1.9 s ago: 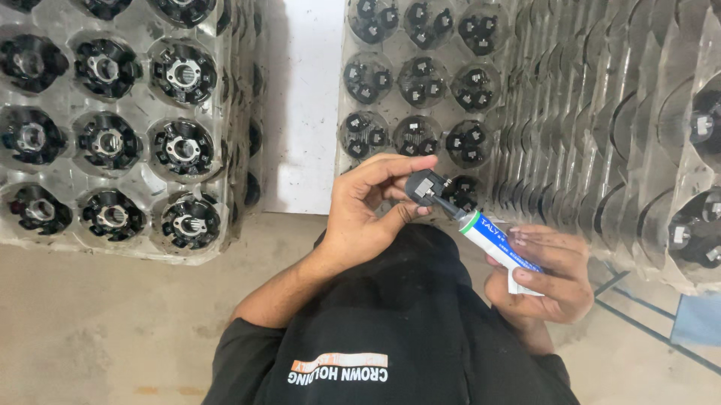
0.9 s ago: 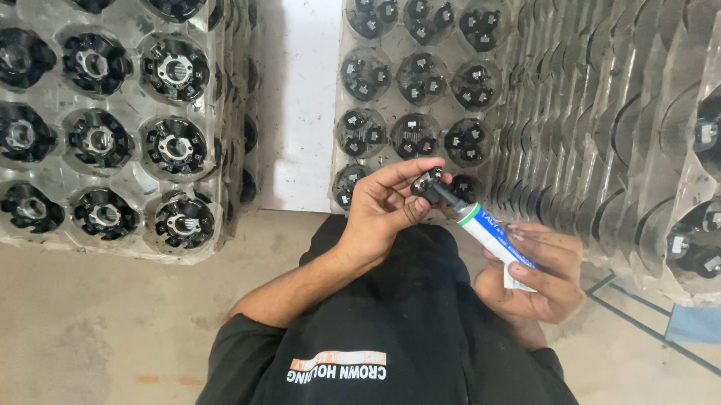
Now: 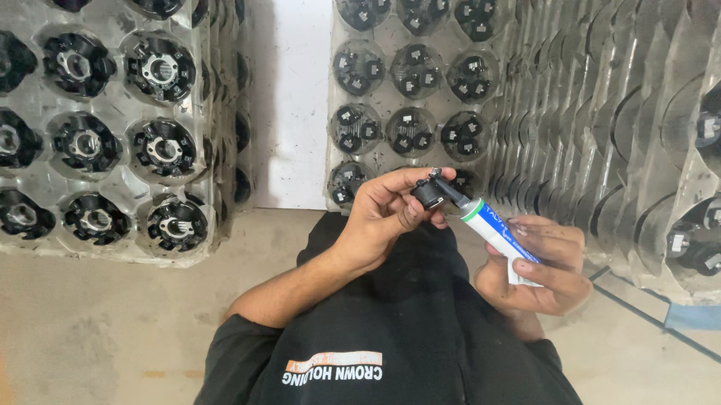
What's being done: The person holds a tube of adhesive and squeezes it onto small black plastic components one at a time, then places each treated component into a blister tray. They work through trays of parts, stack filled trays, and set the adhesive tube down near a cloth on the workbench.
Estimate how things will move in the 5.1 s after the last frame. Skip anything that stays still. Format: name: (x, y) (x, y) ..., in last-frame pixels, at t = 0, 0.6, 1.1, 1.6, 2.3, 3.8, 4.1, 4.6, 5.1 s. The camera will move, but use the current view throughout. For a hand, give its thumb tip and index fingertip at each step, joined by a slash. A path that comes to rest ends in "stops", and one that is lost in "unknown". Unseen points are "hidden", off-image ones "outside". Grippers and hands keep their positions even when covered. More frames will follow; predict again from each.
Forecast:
white and blue adhesive tube: (496, 233) (536, 202) (479, 182) (479, 183) (499, 188) (491, 242) (491, 243) (493, 242) (511, 242)
small black plastic component: (429, 192) (395, 58) hidden hidden outside hidden hidden hidden hidden
small black plastic component: hidden hidden hidden hidden outside (425, 182) (427, 181) (429, 179) (446, 196)
left hand: (418, 205)/(437, 172) (403, 73)/(392, 44) unknown
right hand: (496, 231)/(531, 257) (532, 206)/(570, 221) (481, 191)/(505, 188) (482, 193)/(506, 191) (507, 200)/(530, 196) (485, 248)/(518, 267) (486, 251)/(516, 270) (481, 261)/(516, 270) (514, 243)/(548, 266)

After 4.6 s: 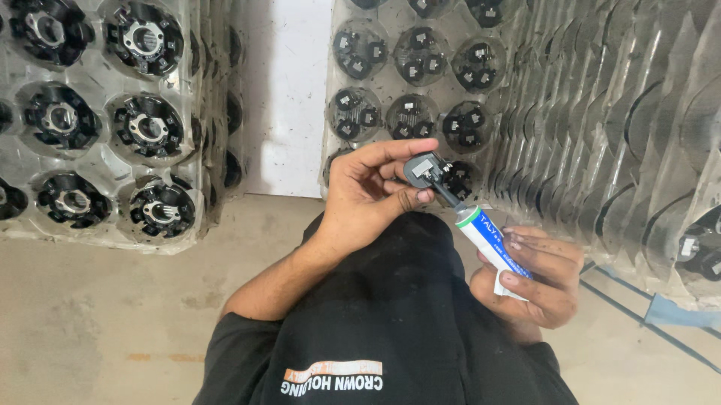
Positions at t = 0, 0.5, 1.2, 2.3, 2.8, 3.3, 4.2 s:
white and blue adhesive tube: (487, 240) (506, 241) (499, 233) (491, 182) (485, 169) (495, 179) (510, 250)
small black plastic component: (422, 171) (439, 190) (437, 186) hidden hidden hidden hidden
small black plastic component: hidden hidden hidden hidden hidden outside (432, 190)
left hand: (427, 192)/(431, 142) (433, 209)/(447, 168) (422, 196)/(446, 172) unknown
right hand: (473, 260)/(509, 271) (509, 242)/(543, 268) (502, 232)/(533, 261) (492, 191)/(515, 191) (485, 178)/(510, 179) (497, 189)/(525, 189) (517, 252)/(554, 276)

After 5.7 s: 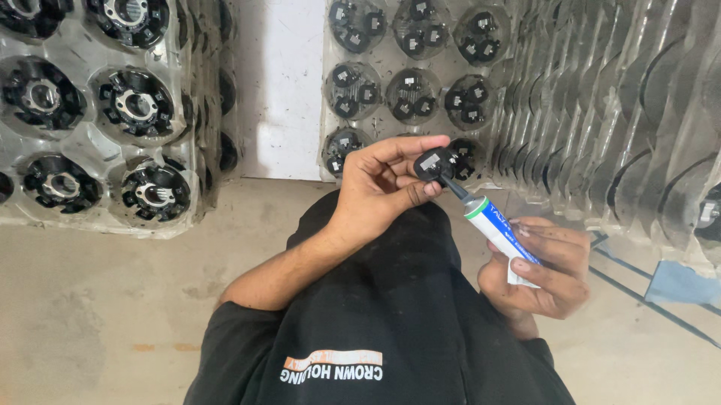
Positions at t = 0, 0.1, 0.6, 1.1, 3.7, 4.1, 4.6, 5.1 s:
white and blue adhesive tube: (497, 231) (505, 227) (510, 223) (507, 213) (487, 157) (512, 155) (531, 212) (501, 227)
small black plastic component: (433, 164) (437, 167) (448, 178) (442, 167) hidden hidden hidden hidden
small black plastic component: hidden hidden hidden hidden outside (441, 82) (454, 142) (431, 162)
left hand: (437, 187)/(442, 139) (437, 190)/(444, 143) (437, 192)/(453, 158) (431, 172)/(455, 156) outside (457, 103)/(443, 52) (457, 160)/(464, 106) (420, 177)/(433, 132)
right hand: (493, 239)/(529, 258) (507, 232)/(543, 256) (508, 225)/(547, 251) (503, 215)/(540, 239) (489, 169)/(512, 165) (510, 168)/(542, 168) (540, 212)/(574, 235) (501, 224)/(536, 251)

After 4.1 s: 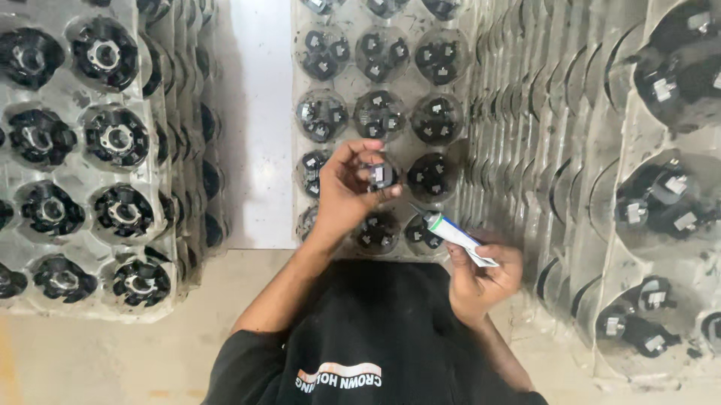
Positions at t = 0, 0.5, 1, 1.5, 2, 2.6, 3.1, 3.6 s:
white and blue adhesive tube: (456, 236) (453, 309) (423, 326) (416, 334) (420, 337) (446, 339) (445, 330) (451, 310)
small black plastic component: (381, 175) (363, 254) (348, 270) (347, 279) (355, 277) (381, 286) (388, 281) (392, 262)
left hand: (397, 193)/(379, 150) (371, 267)/(364, 228) (342, 281)/(344, 246) (346, 291)/(347, 254) (352, 291)/(354, 253) (373, 304)/(388, 263) (376, 295)/(397, 266) (377, 269)/(398, 246)
right hand: (455, 249)/(484, 250) (460, 311)/(492, 336) (424, 321)/(451, 354) (415, 331)/(437, 364) (419, 335)/(441, 368) (445, 341)/(479, 368) (444, 328)/(472, 362) (452, 315)/(481, 341)

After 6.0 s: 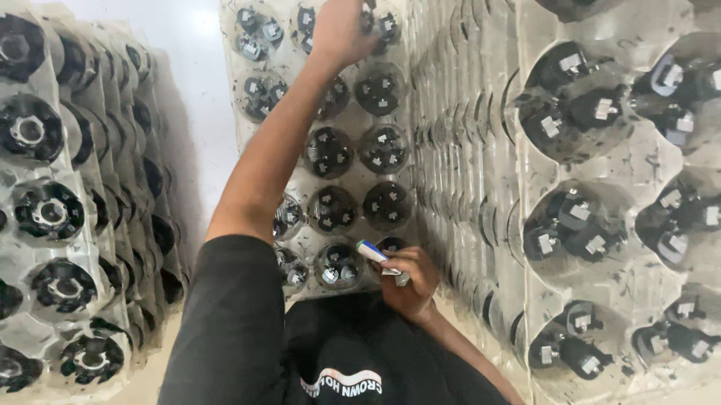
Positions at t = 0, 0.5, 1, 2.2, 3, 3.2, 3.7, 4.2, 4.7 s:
white and blue adhesive tube: (376, 255) (370, 258) (381, 296) (406, 400) outside outside outside outside (407, 402)
small black plastic component: (366, 20) (313, 161) (316, 245) (319, 338) (324, 352) (324, 350) (327, 346) (341, 347) (350, 351)
left hand: (372, 30)/(368, 1) (322, 176)/(310, 144) (320, 263)/(312, 231) (323, 353)/(316, 318) (325, 364)/(325, 330) (325, 363)/(325, 329) (331, 362)/(328, 324) (342, 367)/(344, 325) (339, 368)/(354, 330)
right hand: (379, 261)/(388, 262) (373, 264)/(388, 265) (384, 304)/(409, 310) (403, 395)/outside outside outside outside outside (399, 404)/outside

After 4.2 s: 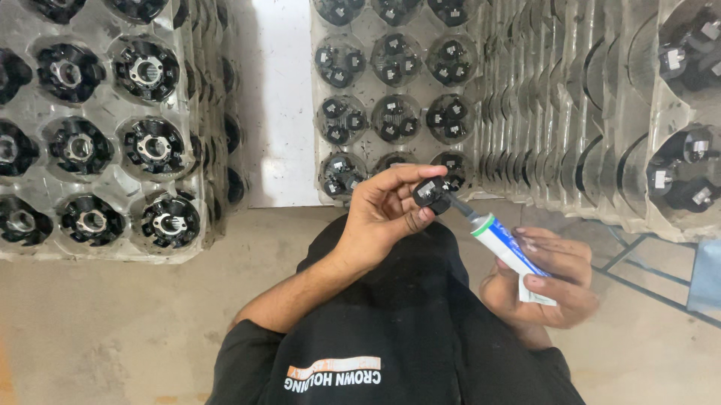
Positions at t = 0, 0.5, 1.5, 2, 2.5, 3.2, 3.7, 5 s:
white and blue adhesive tube: (506, 247) (498, 244) (531, 223) (486, 178) (469, 168) (453, 166) (449, 171) (456, 158)
small black plastic component: (431, 194) (437, 203) (397, 155) (391, 141) (396, 93) outside hidden hidden
left hand: (431, 213)/(436, 172) (427, 216)/(441, 185) (399, 168)/(397, 140) (388, 152)/(388, 132) (393, 106)/(388, 83) outside outside outside
right hand: (504, 250)/(540, 271) (488, 249)/(528, 268) (536, 231)/(573, 234) (502, 188)/(509, 176) (483, 174)/(489, 165) (465, 167)/(467, 164) (459, 172)/(463, 166) (467, 161)/(474, 154)

